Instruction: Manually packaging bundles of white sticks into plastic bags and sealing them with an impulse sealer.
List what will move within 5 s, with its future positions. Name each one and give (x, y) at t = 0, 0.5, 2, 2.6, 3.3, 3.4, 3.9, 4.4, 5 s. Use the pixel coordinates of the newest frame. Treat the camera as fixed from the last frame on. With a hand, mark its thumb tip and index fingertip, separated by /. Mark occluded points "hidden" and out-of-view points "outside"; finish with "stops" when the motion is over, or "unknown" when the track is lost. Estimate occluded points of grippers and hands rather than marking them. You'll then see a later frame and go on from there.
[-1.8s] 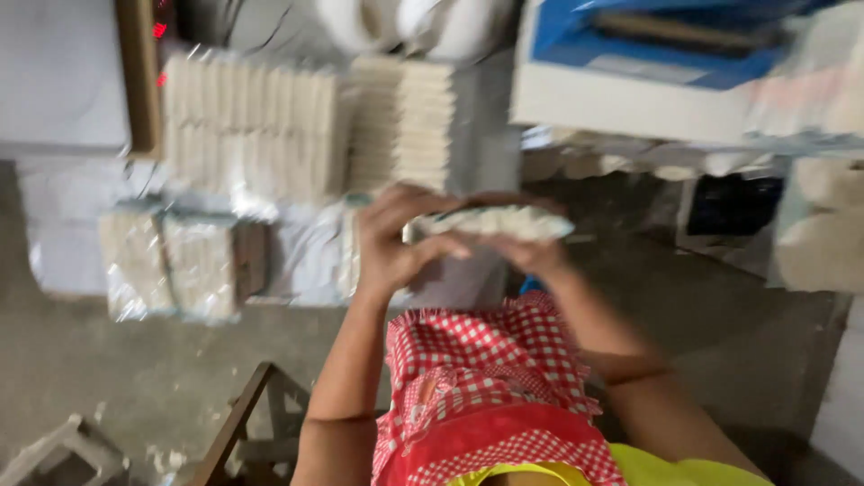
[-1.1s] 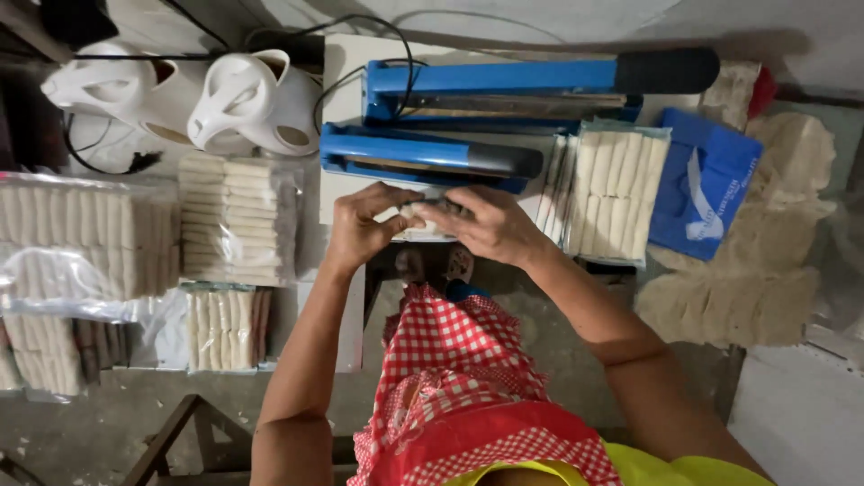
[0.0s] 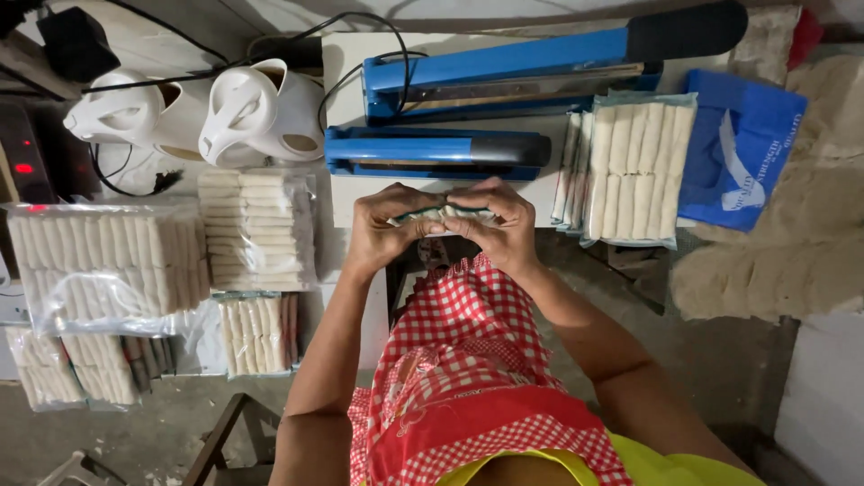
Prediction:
bagged pack of white sticks: (443, 219) (481, 260) (458, 255) (448, 220) (455, 214) (453, 215) (453, 220) stops
small blue impulse sealer: (435, 151) (435, 151) (435, 151) (435, 151) (430, 146) (428, 147) (423, 152) (421, 151) (415, 150)
left hand: (449, 228)/(442, 206) (464, 264)/(449, 266) (495, 247)/(479, 192) (495, 252)/(486, 228) (435, 101)/(421, 126) (436, 102)/(419, 127) (429, 101)/(415, 125) (433, 100)/(418, 126) (417, 90)/(405, 121)
right hand: (443, 223)/(451, 199) (492, 308)/(478, 167) (454, 255)/(456, 239) (459, 209)/(458, 194) (453, 201)/(457, 195) (449, 203)/(453, 197) (444, 207)/(448, 203) stops

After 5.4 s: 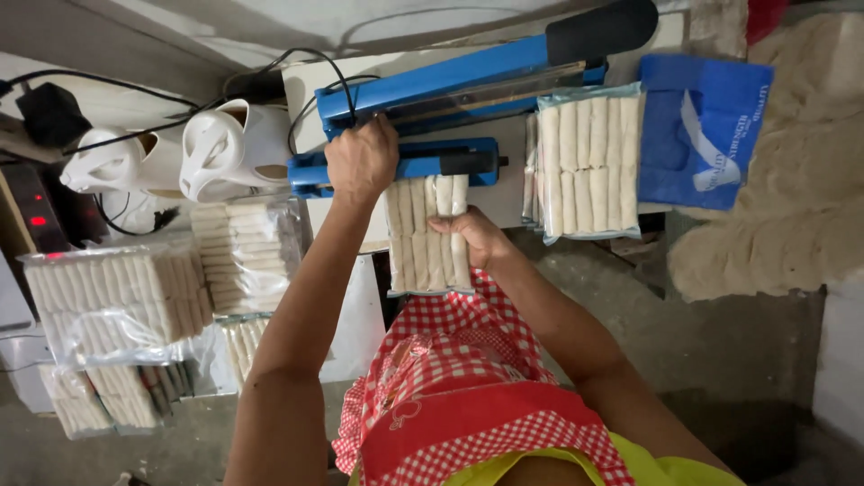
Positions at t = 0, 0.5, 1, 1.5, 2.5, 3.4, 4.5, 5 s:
bagged pack of white sticks: (428, 234) (428, 238) (382, 320) (245, 359) stops
bagged pack of white sticks: (127, 397) (127, 397) (127, 397) (127, 397) (132, 385) outside (422, 254) (391, 272)
left hand: (386, 120)/(379, 144) (349, 120)/(368, 142) (380, 328)/(373, 313) (254, 356)/(238, 339) (180, 396)/(190, 395) outside (440, 245)/(448, 241) (447, 256)/(456, 253)
right hand: (419, 223)/(423, 216) (420, 231)/(428, 220) (374, 313)/(391, 293) (246, 355)/(285, 323) (184, 404)/(158, 397) outside/(164, 461) (456, 259)/(458, 256) (423, 266)/(441, 265)

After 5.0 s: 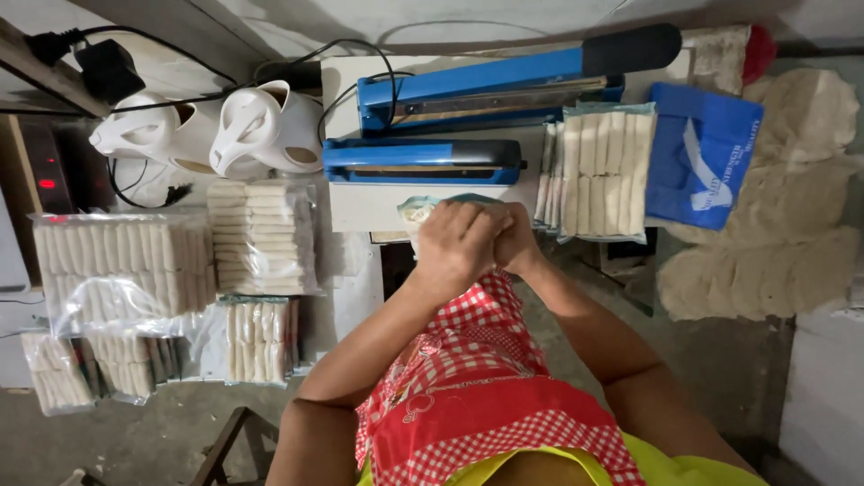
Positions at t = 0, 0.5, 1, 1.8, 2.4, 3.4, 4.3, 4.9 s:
bagged pack of white sticks: (445, 227) (433, 213) (442, 228) (448, 243) (433, 218) (438, 214) (440, 213) (451, 217)
left hand: (495, 220)/(501, 220) (433, 214)/(425, 199) (440, 227)/(438, 214) (433, 210)/(433, 199) (469, 212)/(461, 173) (428, 119)/(416, 137) (411, 91)/(405, 122) (417, 107)/(411, 129)
right hand: (457, 239)/(475, 239) (436, 233)/(443, 199) (444, 224)/(448, 214) (453, 254)/(453, 230) (448, 218)/(447, 201) (432, 208)/(439, 202) (437, 210)/(441, 203) (440, 212)/(447, 208)

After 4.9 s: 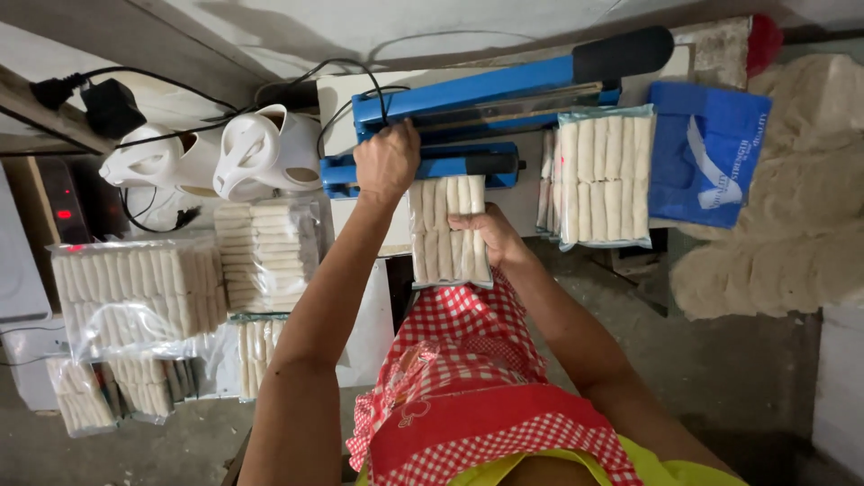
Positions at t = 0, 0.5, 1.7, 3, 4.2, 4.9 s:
bagged pack of white sticks: (450, 231) (448, 231) (452, 229) (354, 364) (216, 364) (216, 364)
bagged pack of white sticks: (81, 396) (81, 396) (81, 396) (81, 396) (100, 376) outside
left hand: (410, 124)/(406, 145) (399, 119)/(394, 143) (392, 121)/(397, 144) (363, 370)/(350, 352) (142, 394)/(160, 404) outside
right hand: (440, 224)/(447, 220) (445, 226)/(450, 221) (444, 219)/(451, 212) (345, 374)/(363, 348) (113, 398)/(105, 390) (157, 467)/(176, 439)

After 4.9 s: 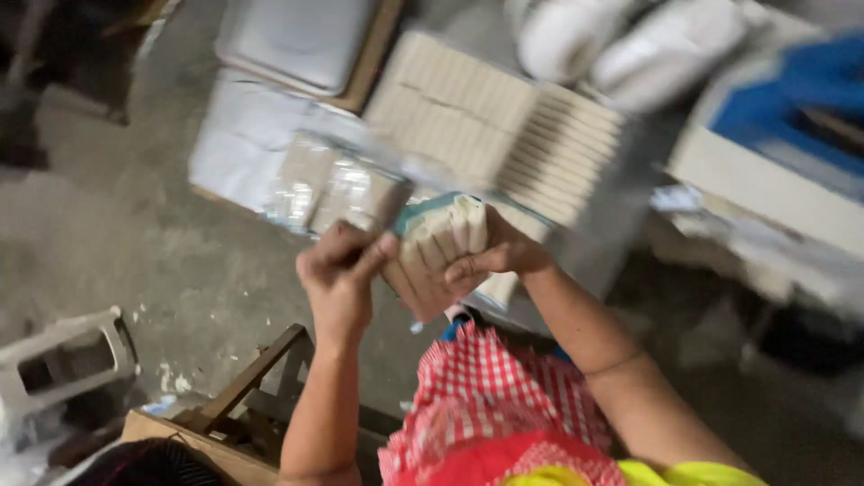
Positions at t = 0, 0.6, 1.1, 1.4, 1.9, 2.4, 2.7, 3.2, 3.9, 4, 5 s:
bagged pack of white sticks: (435, 257) outside outside outside outside outside outside outside outside outside outside
left hand: (394, 240)/(384, 239) outside outside outside outside outside outside outside outside outside (800, 135)/(803, 154)
right hand: (451, 273)/(478, 256) (779, 327)/(790, 324) outside outside outside outside outside (838, 271)/(848, 258) (793, 275)/(796, 261) (807, 270)/(810, 253) (860, 210)/(848, 189)

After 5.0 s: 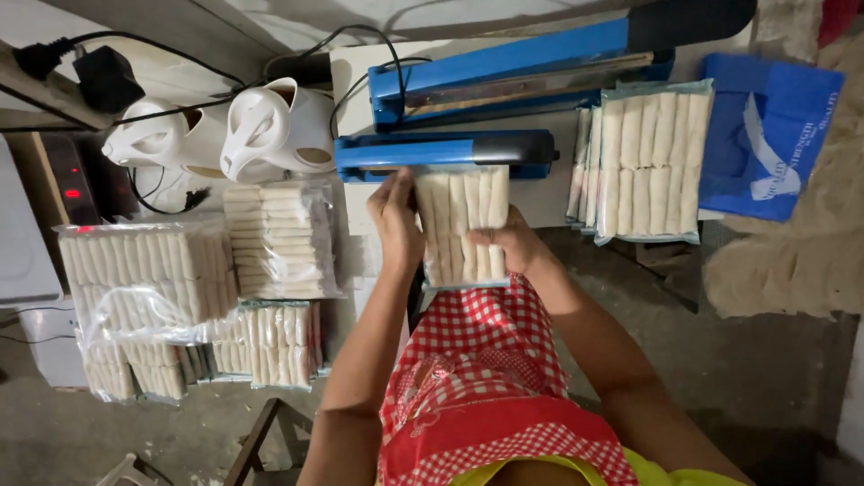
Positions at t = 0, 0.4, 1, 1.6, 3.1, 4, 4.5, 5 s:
left hand: (407, 173)/(417, 189) (526, 226)/(507, 166) (451, 116)/(430, 140) (441, 122)/(430, 145) (412, 116)/(420, 141) (432, 107)/(425, 142) stops
right hand: (456, 237)/(458, 209) (459, 227)/(458, 209) (459, 213)/(457, 201) (461, 219)/(460, 210) (464, 215)/(468, 200) (472, 217)/(466, 194) (476, 223)/(463, 206) (476, 224)/(463, 206)

